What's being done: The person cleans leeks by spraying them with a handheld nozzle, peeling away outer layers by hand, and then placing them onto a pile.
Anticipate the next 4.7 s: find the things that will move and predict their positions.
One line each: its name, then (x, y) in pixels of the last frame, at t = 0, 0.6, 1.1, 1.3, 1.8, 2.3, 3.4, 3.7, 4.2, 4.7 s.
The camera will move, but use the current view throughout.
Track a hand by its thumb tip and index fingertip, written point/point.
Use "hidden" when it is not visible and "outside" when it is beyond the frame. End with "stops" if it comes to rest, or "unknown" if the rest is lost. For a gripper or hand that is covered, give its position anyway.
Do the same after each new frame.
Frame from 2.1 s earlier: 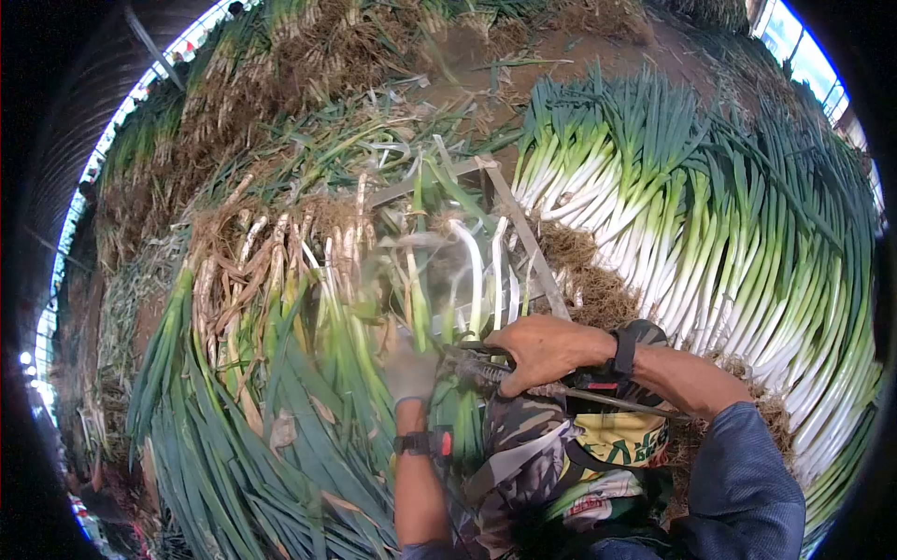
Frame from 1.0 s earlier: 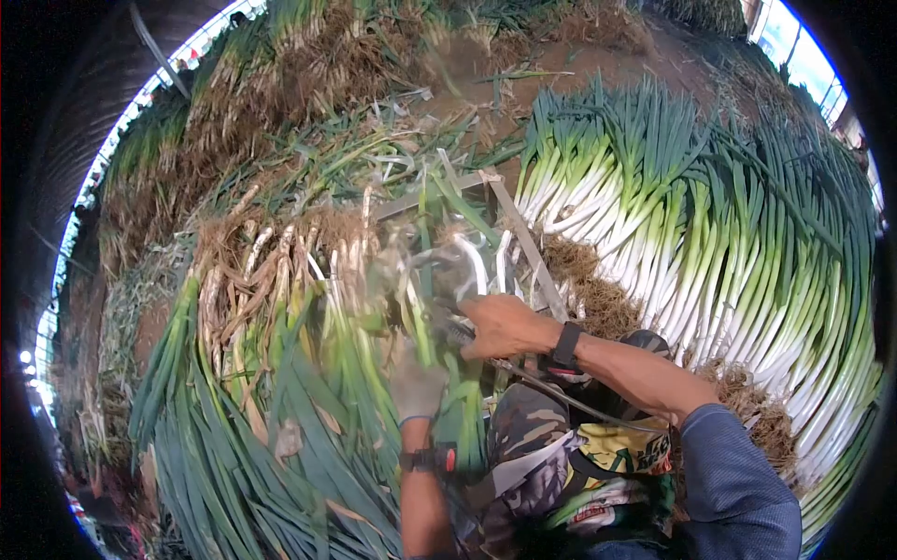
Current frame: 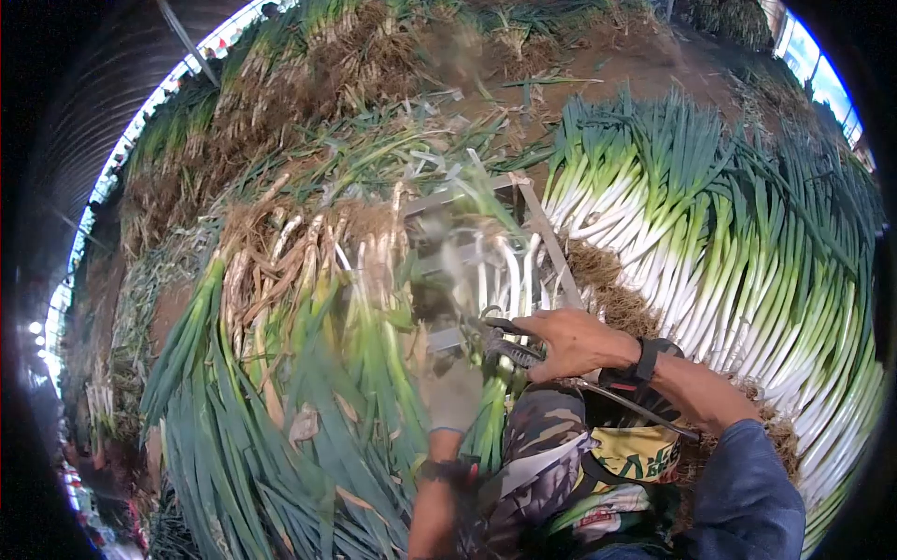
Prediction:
metal spray nozzle with hose: (507, 344) (500, 366) (515, 380) (499, 369) (486, 356) (455, 311) (483, 329) (479, 340) (469, 354) (478, 364)
single long leek: (469, 336) (486, 321) stops
single long leek: hidden (411, 332) (435, 335) (438, 332) (432, 334) (434, 333) (447, 332) (457, 322) stops
left hand: (473, 372)/(466, 363) (419, 358)/(401, 351) (436, 359)/(419, 347) (440, 358)/(426, 345) (439, 364)/(425, 351) (443, 366)/(431, 352) (449, 376)/(441, 352) (468, 388)/(452, 364) (389, 361)/(373, 361) (387, 351)/(378, 349)
right hand: (539, 374)/(522, 332) (537, 397)/(523, 350) (548, 407)/(537, 376) (531, 396)/(523, 361) (508, 381)/(505, 343) (473, 333)/(476, 301) (509, 361)/(495, 315) (508, 374)/(498, 329) (500, 387)/(490, 342) (510, 396)/(494, 350)

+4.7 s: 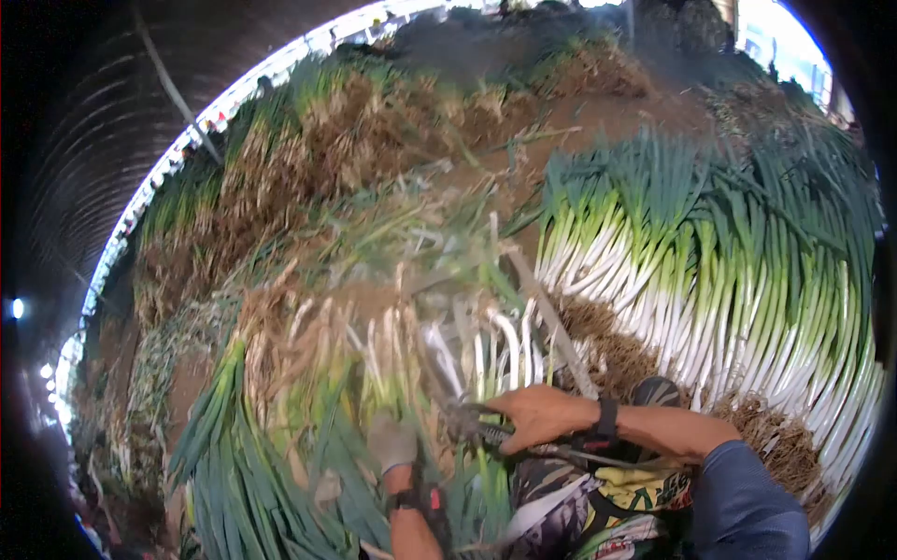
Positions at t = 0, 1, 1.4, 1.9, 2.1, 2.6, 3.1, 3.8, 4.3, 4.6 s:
metal spray nozzle with hose: (479, 424) (476, 423) (477, 427) (446, 387) (442, 382) (468, 426) (426, 401) (484, 443) (522, 398) (560, 411)
single long leek: hidden (410, 398) (421, 399) (423, 408) (424, 412) (425, 419) (433, 437) (418, 426) (424, 421) (427, 421)
left hand: (400, 419)/(392, 418) (417, 416)/(399, 415) (426, 424)/(409, 418) (427, 426)/(412, 424) (435, 429)/(418, 428) (446, 447)/(424, 446) (452, 466)/(431, 459) (436, 450)/(419, 450) (465, 444)/(443, 427) (478, 433)/(464, 420)
right hand: (509, 449)/(493, 410) (506, 445)/(495, 410) (508, 450)/(500, 420) (465, 406)/(471, 384) (462, 399)/(472, 377) (496, 445)/(483, 416) (450, 423)/(448, 396) (517, 459)/(505, 430) (542, 424)/(536, 381) (582, 435)/(569, 399)

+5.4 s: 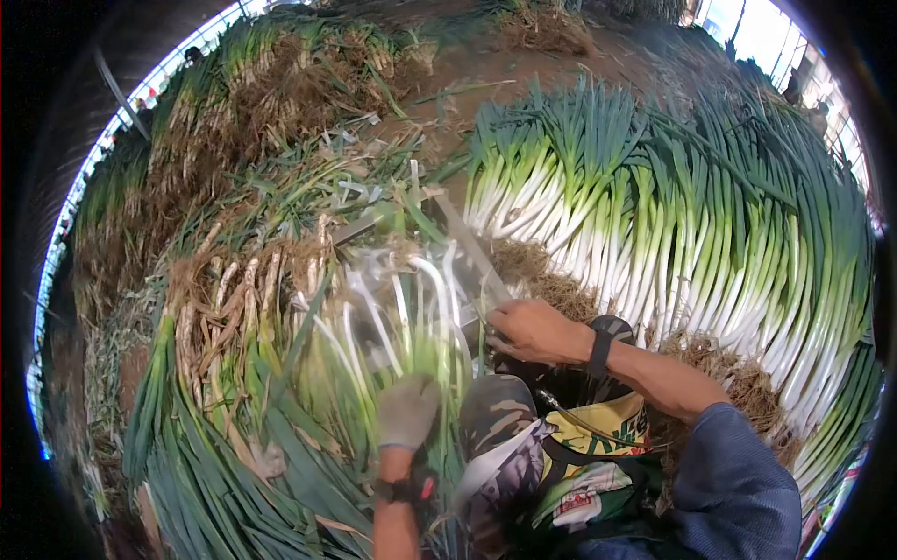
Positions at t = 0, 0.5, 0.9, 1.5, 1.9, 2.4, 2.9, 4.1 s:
bunch of peeled leeks: (435, 357) (440, 335) (428, 326) (433, 332) (431, 323) (428, 322) (433, 314) (447, 288)
single long leek: (394, 357) (394, 357) (394, 357) (377, 345) (372, 346) (400, 338) hidden hidden
left hand: (437, 387)/(428, 384) (449, 363)/(440, 358) (442, 362)/(427, 353) (412, 356)/(396, 345) (384, 359)/(376, 349) (415, 347)/(408, 336) (414, 326)/(405, 322) (371, 397)/(363, 396)
right hand: (496, 347)/(497, 327) (455, 315)/(466, 305) (437, 308)/(447, 309) (427, 302)/(427, 309) (425, 288)/(422, 295) (412, 291)/(411, 293) (426, 300)/(424, 297) (436, 243)/(437, 238)

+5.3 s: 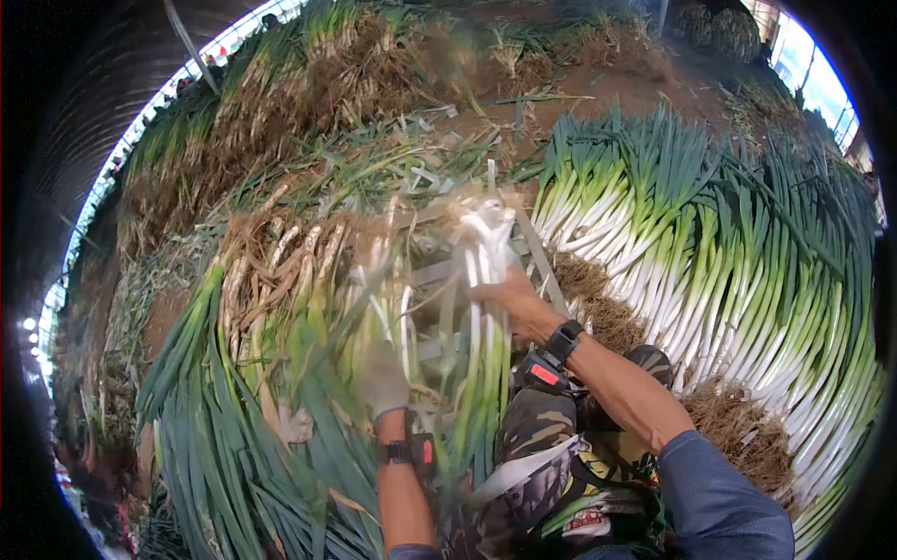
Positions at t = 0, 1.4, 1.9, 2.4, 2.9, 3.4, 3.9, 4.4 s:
bunch of peeled leeks: (488, 319) (485, 322) (478, 327) (461, 337) (454, 360) (443, 371) (419, 396) (433, 423)
left hand: (393, 351)/(389, 353) (409, 359)/(394, 350) (476, 352)/(454, 330) (457, 356)/(435, 334) (487, 384)/(453, 362) (456, 395)/(434, 368) (433, 410)/(413, 394) (452, 408)/(423, 396)
right hand: (469, 293)/(472, 276) (467, 298)/(468, 286) (449, 306)/(464, 294) (444, 321)/(454, 314) (438, 348)/(450, 334) (418, 373)/(452, 372) (449, 375)/(461, 307) (441, 287)/(447, 279)

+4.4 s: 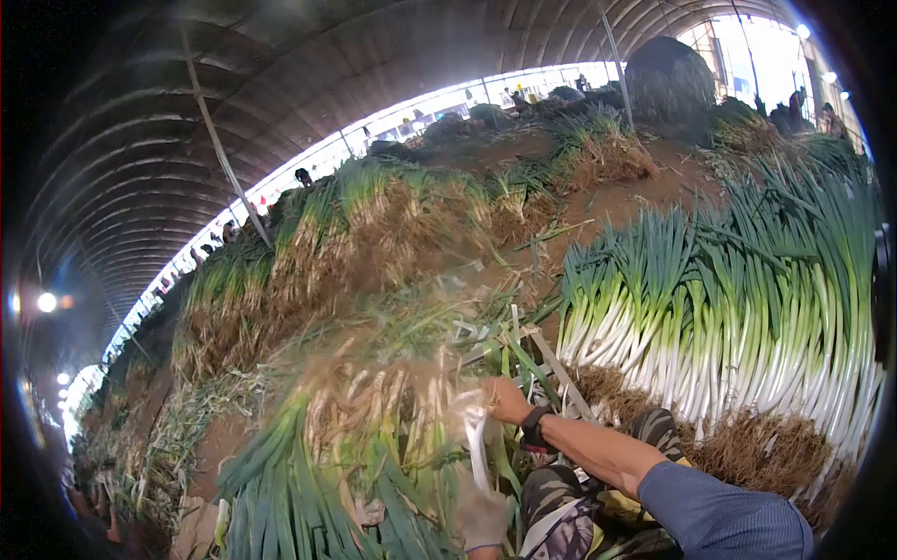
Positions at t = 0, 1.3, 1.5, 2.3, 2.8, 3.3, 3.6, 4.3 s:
bunch of peeled leeks: (482, 490) (444, 517) (443, 528) (424, 537) (452, 541) (446, 540) (455, 544) (430, 552)
left hand: (495, 476)/(473, 471) (465, 503)/(459, 498) (464, 519)/(458, 513) (439, 522)/(438, 520) (470, 524)/(464, 520) (462, 527)/(460, 525) (472, 530)/(466, 527) (446, 535)/(445, 535)
right hand: (482, 400)/(486, 395) (451, 464)/(435, 447) (443, 405)/(434, 402) (431, 443)/(408, 407) (437, 387)/(436, 384) (454, 466)/(435, 450) (460, 367)/(465, 372) (465, 371)/(456, 375)

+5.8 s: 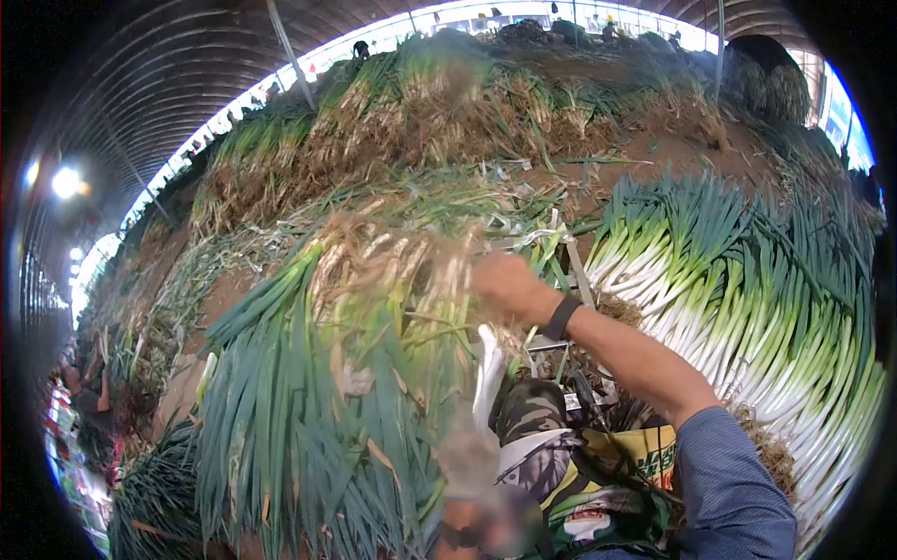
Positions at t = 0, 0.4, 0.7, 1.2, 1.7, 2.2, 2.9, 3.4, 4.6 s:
bunch of peeled leeks: (476, 427) (399, 437) (373, 429) (405, 441) (319, 394) (342, 407) outside hidden hidden
left hand: (487, 431)/(467, 408) (416, 427)/(414, 424) (389, 415)/(382, 403) (428, 428)/(418, 417) (330, 362)/(306, 335) (388, 406)/(362, 387) outside unknown
right hand: (490, 285)/(485, 280) (509, 343)/(488, 305) (443, 393)/(433, 351) (486, 235)/(486, 229) (425, 461)/(390, 389) (378, 465)/(372, 436) (511, 345)/(506, 341) (520, 354)/(516, 347) (585, 391)/(587, 351)

